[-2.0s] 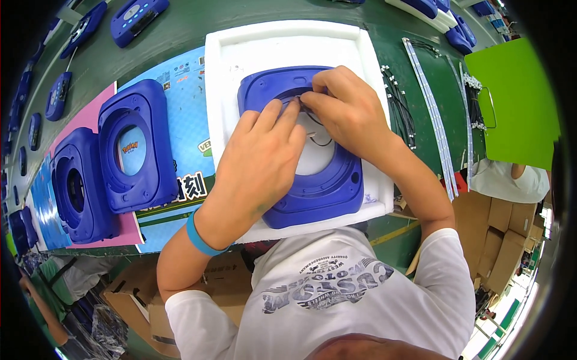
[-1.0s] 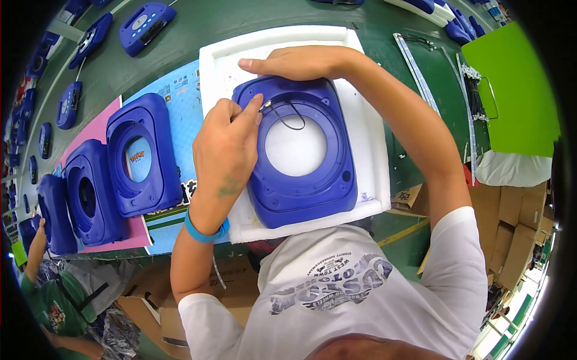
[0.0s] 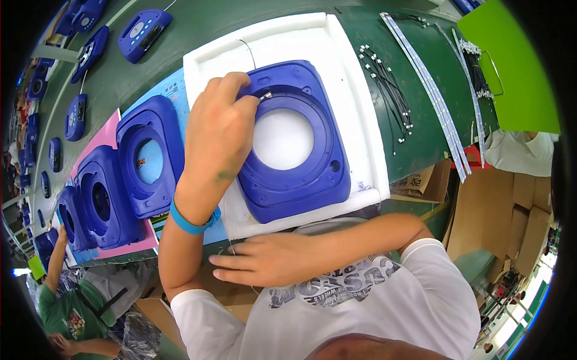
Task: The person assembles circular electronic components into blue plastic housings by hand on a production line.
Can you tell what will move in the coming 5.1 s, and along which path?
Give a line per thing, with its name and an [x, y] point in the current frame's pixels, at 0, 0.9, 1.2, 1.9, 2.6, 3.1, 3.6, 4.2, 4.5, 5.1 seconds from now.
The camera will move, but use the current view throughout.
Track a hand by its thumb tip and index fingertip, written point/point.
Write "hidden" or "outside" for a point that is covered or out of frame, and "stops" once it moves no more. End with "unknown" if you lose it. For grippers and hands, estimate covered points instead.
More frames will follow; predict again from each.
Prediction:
blue plastic housing: [288, 142] [284, 148] [281, 149] [272, 152] [268, 155] [265, 154] [262, 155] [257, 155] [256, 155] [252, 154]
LED strip with black wire: [227, 229] [273, 196] [269, 197] [270, 198] [250, 203] [250, 204] [242, 204] [241, 202] stops
left hand: [252, 108]/[252, 103] [247, 112]/[247, 105] [246, 117]/[243, 107] [272, 175]/[265, 163] [231, 123]/[231, 113] [233, 122]/[233, 115] [235, 108]/[227, 91] [230, 112]/[227, 91] [215, 130]/[216, 115] [226, 160]/[225, 145]
right hand: [259, 277]/[234, 270] [350, 106]/[330, 86] [320, 109]/[307, 79] [315, 111]/[305, 89] [308, 111]/[300, 86] [301, 118]/[294, 92] [293, 120]/[288, 91] [299, 112]/[291, 88] [295, 108]/[288, 82] [282, 120]/[276, 92]

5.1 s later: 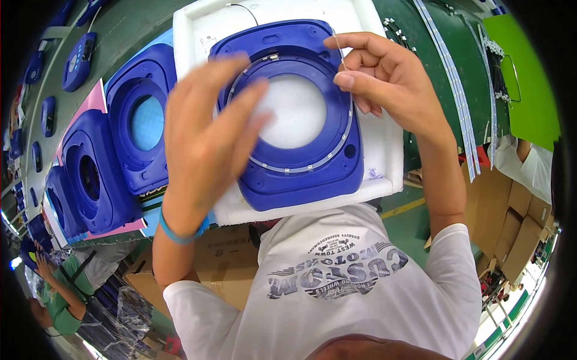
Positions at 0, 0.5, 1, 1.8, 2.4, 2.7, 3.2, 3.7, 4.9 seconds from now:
blue plastic housing: [288, 115] [288, 115] [291, 117] [292, 116] [285, 115] [275, 119] [285, 61] outside outside
LED strip with black wire: [270, 167] [298, 170] [279, 171] [277, 168] [280, 167] [278, 168] [289, 1] outside hidden
blue plastic housing: [144, 120] [144, 120] [144, 120] [144, 120] [144, 120] [144, 120] [144, 120] [144, 120] [116, 69]
left hand: [256, 120]/[257, 101] [285, 150]/[296, 125] [290, 72]/[298, 57] [295, 69]/[310, 48] [268, 167]/[252, 159] [268, 164]/[253, 156] [247, 162]/[232, 130] [239, 147]/[235, 126] [160, 154]/[133, 100]
right hand: [334, 79]/[322, 50] [334, 85]/[323, 62] [339, 84]/[331, 62] [335, 82]/[329, 56] [276, 61]/[273, 22] [288, 66]/[290, 18] [325, 145]/[337, 96] outside [360, 85]/[363, 66]

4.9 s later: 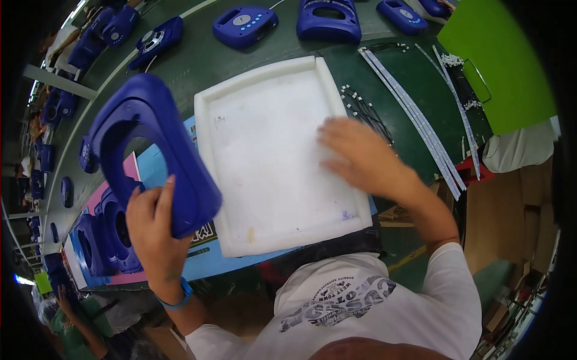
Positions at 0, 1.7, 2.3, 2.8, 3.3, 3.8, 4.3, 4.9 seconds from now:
blue plastic housing: [155, 155] [247, 135] [271, 179] [273, 184] [281, 192] [280, 193] [277, 194] [275, 195]
LED strip with black wire: hidden hidden hidden [421, 123] [376, 66] [439, 127] [451, 34] [293, 186]
left hand: [189, 217]/[171, 180] [301, 294]/[266, 183] [301, 253]/[294, 204] [306, 261]/[305, 203] [265, 202]/[262, 182] [260, 194]/[260, 187] unknown
right hand: [327, 154]/[326, 139] [311, 226]/[316, 165] [343, 173]/[342, 161] [340, 172]/[339, 163] [377, 78]/[384, 75] [423, 51]/[425, 54] [449, 42]/[452, 44] [334, 197]/[328, 184]

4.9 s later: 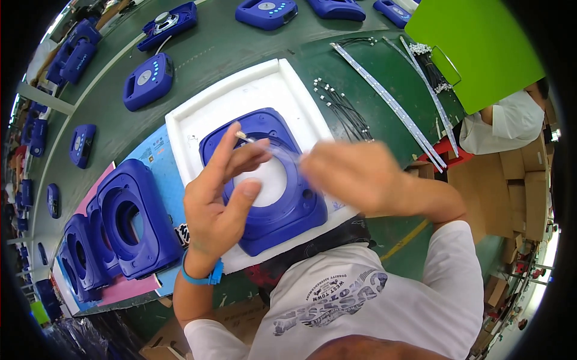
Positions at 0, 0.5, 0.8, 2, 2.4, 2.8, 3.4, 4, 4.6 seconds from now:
LED strip with black wire: [284, 155] [200, 269] [206, 266] [218, 272] [211, 279] [206, 272] [222, 277] [225, 275] [253, 224]
left hand: [259, 173]/[246, 131] [194, 153]/[203, 134] [207, 168]/[213, 150] [246, 189]/[247, 177] [247, 185]/[246, 175] [227, 170]/[226, 158] [231, 165]/[235, 152] [230, 162]/[234, 152] [237, 151]/[236, 146]
right hand: [322, 170]/[315, 155] [261, 164]/[250, 154] [263, 162]/[257, 157] [263, 149]/[258, 143] [263, 155]/[257, 150] [228, 134]/[225, 116] [230, 117]/[232, 95] [280, 299]/[269, 295] [324, 146]/[306, 133]

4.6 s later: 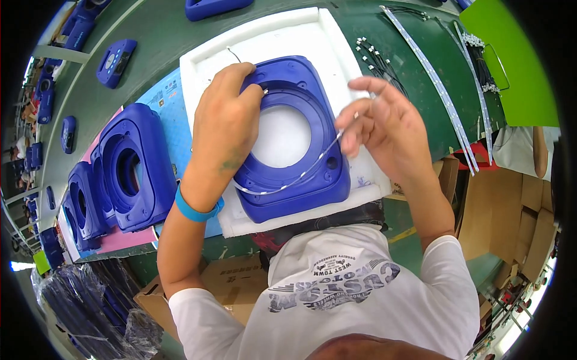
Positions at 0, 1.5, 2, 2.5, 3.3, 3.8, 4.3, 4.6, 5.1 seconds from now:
blue plastic housing: [285, 139] [282, 138] [283, 140] [281, 144] [271, 139] outside outside outside outside
LED strip with black wire: [263, 193] [268, 186] [301, 182] [276, 184] [272, 184] hidden hidden hidden hidden
left hand: [258, 100]/[257, 94] [266, 90]/[257, 75] [291, 197]/[288, 186] [280, 106]/[287, 91] [243, 112]/[244, 103] [210, 118]/[213, 115] [226, 123]/[225, 117] [218, 151]/[197, 128] [177, 174]/[141, 150]
right hand: [365, 111]/[345, 92] [336, 94]/[324, 71] [319, 106]/[302, 90] [321, 107]/[305, 94] [323, 198]/[315, 160] outside [323, 0]/outside [313, 147]/[293, 131] [303, 147]/[294, 134]

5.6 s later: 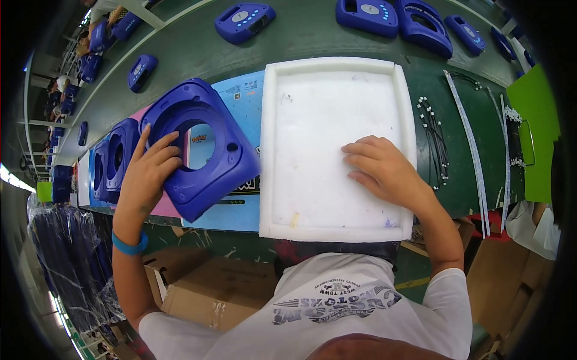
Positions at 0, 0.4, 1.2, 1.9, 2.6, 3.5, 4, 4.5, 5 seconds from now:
blue plastic housing: [198, 148] [197, 147] [272, 117] [348, 162] [345, 161] stops
LED strip with black wire: hidden hidden hidden [471, 149] [487, 156] [246, 196] [301, 134] [305, 137] [303, 128]
left hand: [170, 172]/[179, 161] [193, 185]/[190, 143] [262, 209]/[291, 148] [321, 172]/[323, 165] [320, 168]/[324, 157] [294, 113]/[308, 108] [305, 140]/[316, 130] [310, 143]/[319, 133] [304, 135]/[307, 118]
right hand: [355, 177]/[352, 165] [355, 177]/[352, 166] [407, 131]/[407, 119] [463, 106]/[467, 107] [484, 116]/[482, 113] [356, 151]/[352, 142] [349, 125]/[345, 119] [351, 125]/[346, 120] [338, 113]/[338, 93]

